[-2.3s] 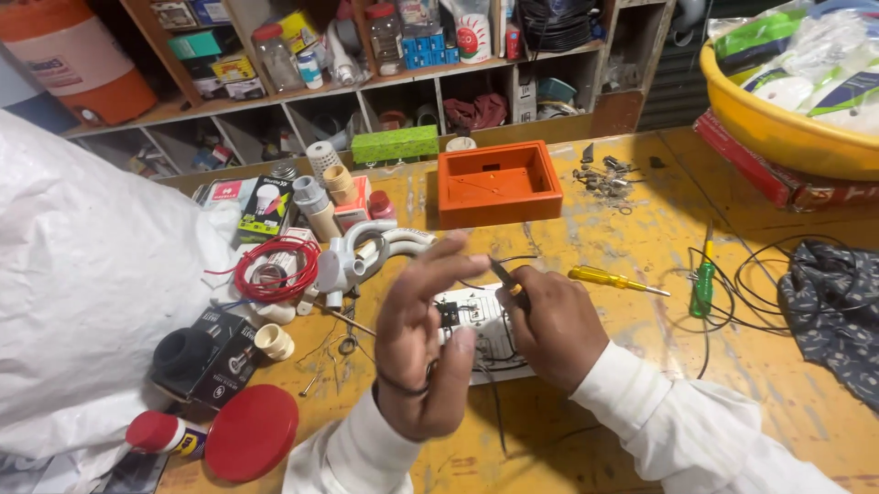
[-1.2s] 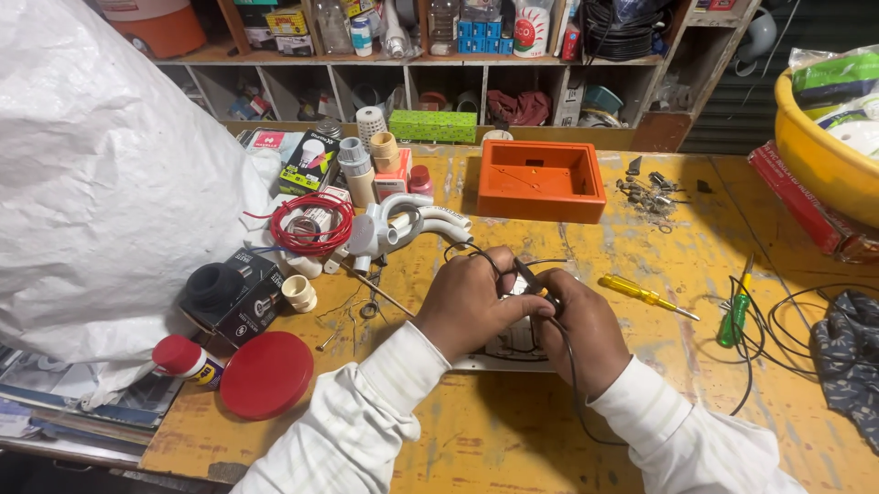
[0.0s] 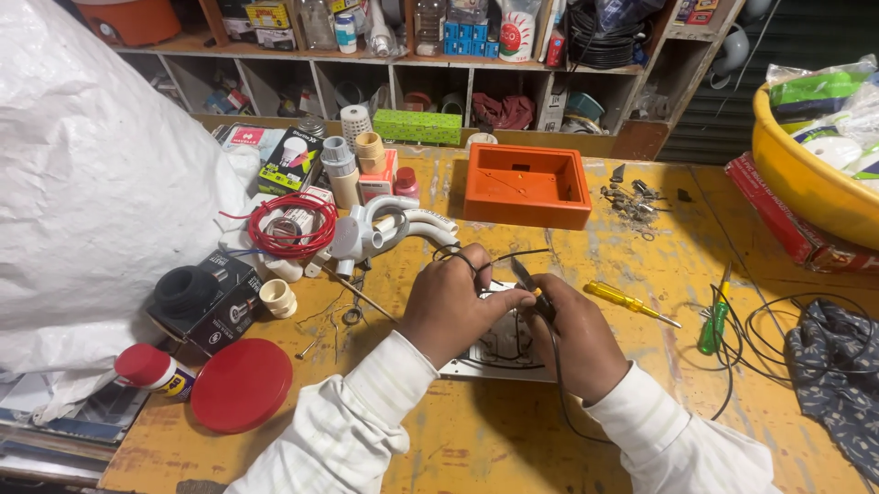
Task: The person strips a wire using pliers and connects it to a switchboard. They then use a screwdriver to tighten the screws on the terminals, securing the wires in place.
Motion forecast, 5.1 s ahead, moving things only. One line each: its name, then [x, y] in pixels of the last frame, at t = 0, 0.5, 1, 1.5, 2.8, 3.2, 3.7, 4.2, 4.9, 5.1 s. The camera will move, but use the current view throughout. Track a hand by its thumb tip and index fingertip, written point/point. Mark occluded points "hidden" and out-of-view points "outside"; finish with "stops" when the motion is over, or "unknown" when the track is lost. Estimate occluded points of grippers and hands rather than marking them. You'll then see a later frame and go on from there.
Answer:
black and yellow pliers: [537, 292] [550, 283] [617, 284] [613, 281] [623, 294] stops
long black wire: [566, 414] [565, 411] [582, 394] [572, 398] [512, 418] [510, 418] [511, 422] [512, 427] [505, 422] [512, 421]
left hand: [531, 302]/[479, 287] [526, 296]/[488, 277] [467, 287]/[457, 290] [472, 299]/[465, 300] [492, 327]/[497, 305] [455, 307]/[462, 301] [455, 305]/[460, 301] [464, 308]/[466, 303] [454, 299]/[454, 294] [451, 302]/[454, 303]
right hand: [527, 311]/[525, 293] [545, 305]/[540, 282] [605, 291]/[627, 280] [590, 280]/[599, 260] [529, 322]/[528, 318] [525, 312]/[529, 284] [525, 317]/[526, 294] stops

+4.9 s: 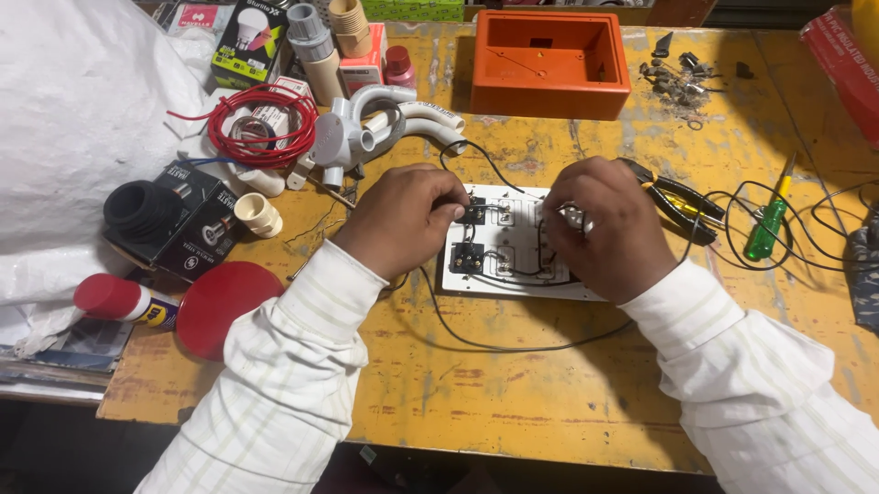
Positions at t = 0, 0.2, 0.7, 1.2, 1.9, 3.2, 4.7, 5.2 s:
long black wire: [522, 349] [530, 347] [525, 348] [526, 351] [526, 350] [539, 344] [542, 320] [548, 323]
left hand: [460, 209]/[460, 202] [457, 213]/[461, 214] [459, 212]/[463, 209] [464, 213]/[466, 208] [465, 211]/[463, 209] [464, 185]/[481, 182] [424, 173]/[438, 170] [456, 212]/[450, 209]
right hand: [552, 219]/[553, 207] [551, 223]/[549, 199] [539, 224]/[547, 198] [539, 222]/[548, 201] [539, 220]/[547, 204] [542, 222]/[550, 211] [542, 302]/[524, 218] [537, 296]/[531, 203]

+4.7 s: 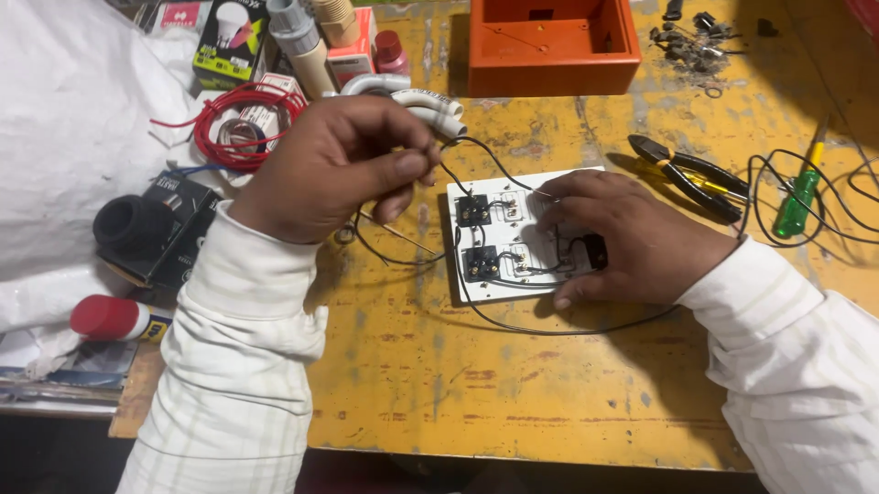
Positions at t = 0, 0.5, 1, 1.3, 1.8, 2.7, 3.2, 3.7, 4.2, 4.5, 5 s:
left hand: [420, 178]/[436, 173] [460, 215]/[453, 211] [459, 204]/[457, 204] [458, 208]/[458, 205] [459, 206]/[461, 203] [462, 212]/[464, 208] [462, 212]/[464, 207] [463, 213]/[466, 208] [463, 214]/[463, 211] [465, 213]/[464, 210] [466, 213]/[470, 208]
right hand: [557, 305]/[534, 215] [551, 299]/[540, 199] [541, 200]/[543, 147] [547, 196]/[538, 163] [543, 204]/[540, 161] [539, 215]/[535, 164] [538, 216]/[534, 165] stops

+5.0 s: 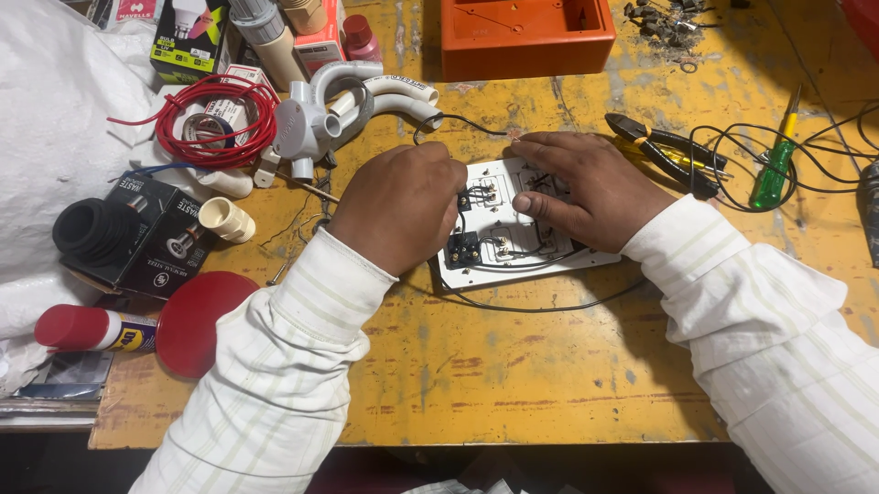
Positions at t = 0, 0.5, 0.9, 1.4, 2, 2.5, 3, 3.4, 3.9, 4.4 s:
black and yellow pliers: [665, 151] [665, 151] [665, 151] [665, 151] [665, 151] [665, 151] [665, 151] [647, 134] [667, 94] [526, 170]
long black wire: [544, 309] [543, 308] [545, 308] [543, 306] [538, 317] [530, 308] [533, 306] [566, 280] [560, 329] [535, 366]
left hand: [446, 198]/[450, 193] [454, 195]/[450, 193] [453, 196]/[453, 197] [451, 199]/[459, 193] [425, 171]/[432, 152] [463, 189]/[475, 173] [485, 194]/[487, 181] [427, 117]/[469, 120] [450, 136]/[470, 144] [466, 132]/[465, 116]
right hand: [518, 203]/[515, 147] [520, 204]/[516, 145] [520, 202]/[517, 147] [525, 185]/[514, 147] [530, 178]/[520, 146] [528, 181]/[521, 171] [529, 182]/[526, 165] [637, 163]/[647, 124] [684, 75]/[644, 75] [530, 200]/[516, 154]

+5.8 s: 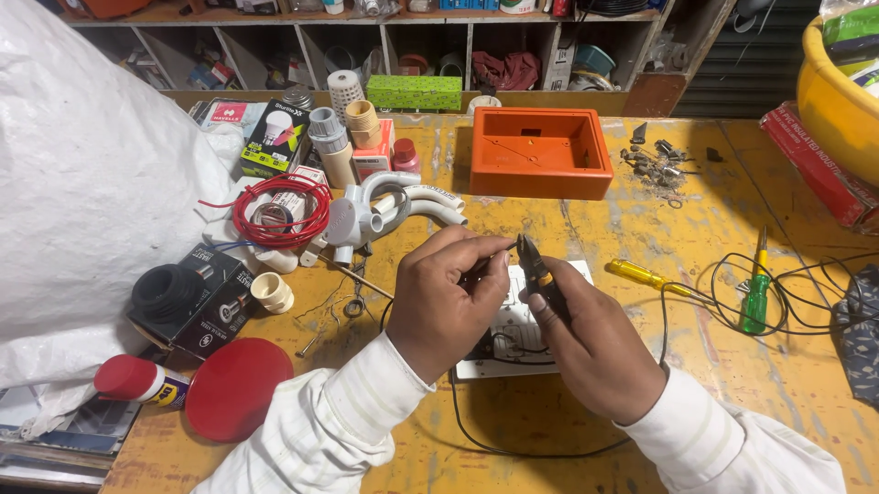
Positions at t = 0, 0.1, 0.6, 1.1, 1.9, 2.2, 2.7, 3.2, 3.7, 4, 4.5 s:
black and yellow pliers: [544, 280] [544, 281] [545, 283] [544, 282] [551, 275] [532, 290] [538, 287] [537, 288] [638, 242] [677, 212] [652, 258]
long black wire: [536, 457] [536, 457] [536, 457] [537, 462] [534, 466] [529, 446] [524, 451] [536, 478] [545, 454] [586, 427] [589, 400]
left hand: [501, 259]/[507, 240] [502, 259]/[508, 242] [504, 263]/[508, 245] [507, 262]/[509, 251] [516, 272]/[524, 270] [505, 265]/[503, 249] [517, 273]/[494, 276] [537, 297]/[468, 298] [496, 242]/[443, 266] [506, 260]/[463, 265] [522, 289]/[521, 288]
right hand: [535, 302]/[526, 272] [534, 303]/[528, 270] [538, 307]/[536, 281] [541, 303]/[533, 272] [560, 291]/[551, 248] [519, 312]/[514, 286] [537, 309]/[534, 294] [540, 313]/[525, 287] [596, 257]/[586, 257] [658, 225]/[683, 216] [638, 257]/[655, 245]

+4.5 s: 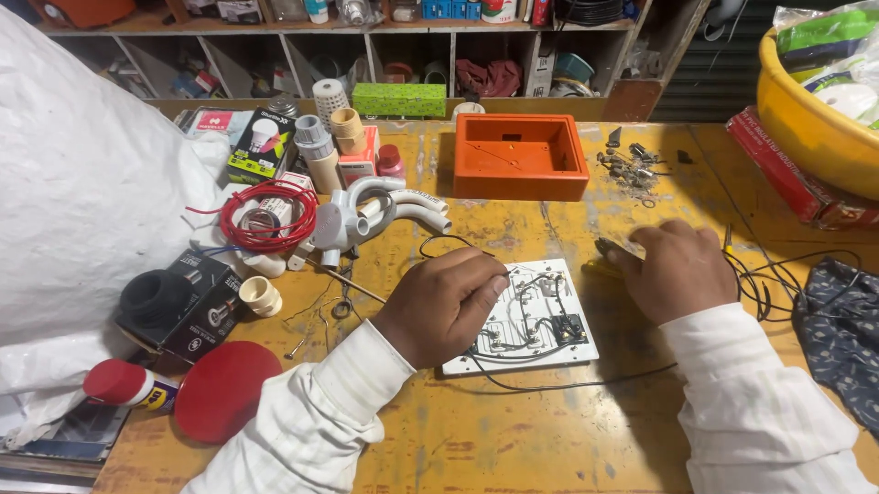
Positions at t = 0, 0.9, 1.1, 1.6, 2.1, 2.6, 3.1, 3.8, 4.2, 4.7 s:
black and yellow pliers: [625, 254] [636, 271] stops
long black wire: [563, 387] [533, 388] [526, 392] [523, 393] [524, 396] [523, 396] [518, 407] [529, 392] [524, 385] [529, 397]
left hand: [499, 284]/[499, 284] [491, 297]/[495, 289] [497, 293]/[496, 288] [492, 300]/[499, 290] [497, 297]/[498, 294] [494, 295]/[495, 290] [499, 311]/[500, 307] [450, 294]/[450, 284] [478, 298]/[479, 289] [475, 293]/[470, 283]
right hand: [613, 254]/[629, 241] [540, 285]/[532, 295] [529, 299]/[534, 281] [515, 313]/[517, 298] [521, 301]/[523, 288] [538, 299]/[543, 290] [523, 310]/[529, 308] [568, 245]/[559, 270] [516, 301]/[516, 283] [521, 294]/[530, 291]

